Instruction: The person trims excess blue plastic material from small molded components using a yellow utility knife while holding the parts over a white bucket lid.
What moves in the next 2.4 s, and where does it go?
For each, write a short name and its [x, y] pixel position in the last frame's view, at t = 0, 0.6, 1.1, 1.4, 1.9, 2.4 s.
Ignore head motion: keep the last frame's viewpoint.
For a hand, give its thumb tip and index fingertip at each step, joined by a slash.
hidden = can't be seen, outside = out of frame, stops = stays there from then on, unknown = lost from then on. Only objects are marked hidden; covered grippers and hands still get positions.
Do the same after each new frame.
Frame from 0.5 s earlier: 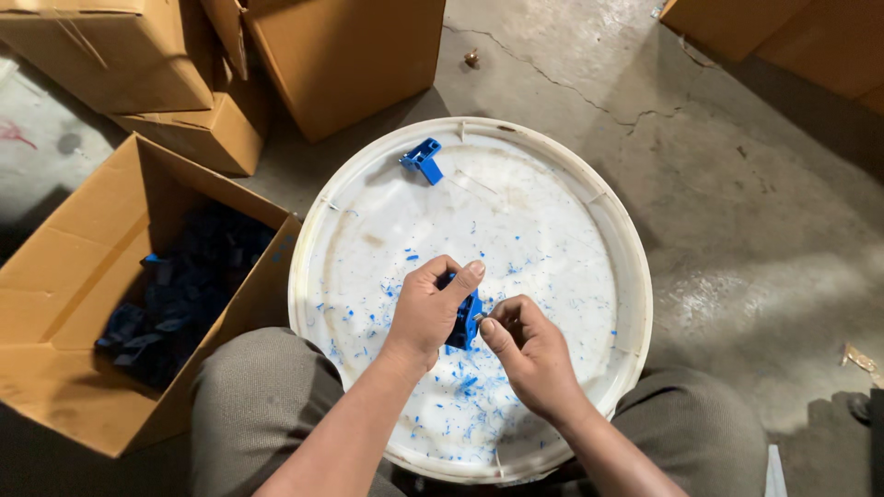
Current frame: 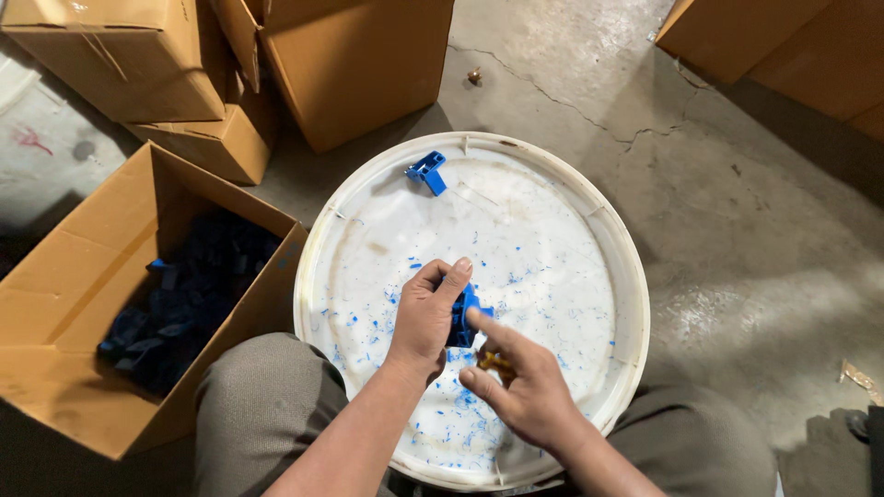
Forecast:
blue molded plastic part: [463, 316] [463, 318] [471, 345] [475, 345] [472, 346] [478, 351]
yellow utility knife: [493, 362] [511, 381] [501, 363] [499, 366] [482, 384] [514, 366]
left hand: [464, 262]/[459, 290] [454, 264]/[450, 295] [462, 291]/[460, 317] [464, 292]/[461, 320] [472, 295]/[464, 323] [468, 310]/[475, 324]
right hand: [470, 376]/[476, 323] [471, 405]/[473, 363] [459, 388]/[495, 362] [461, 388]/[496, 367] [456, 396]/[497, 407] [475, 384]/[495, 372]

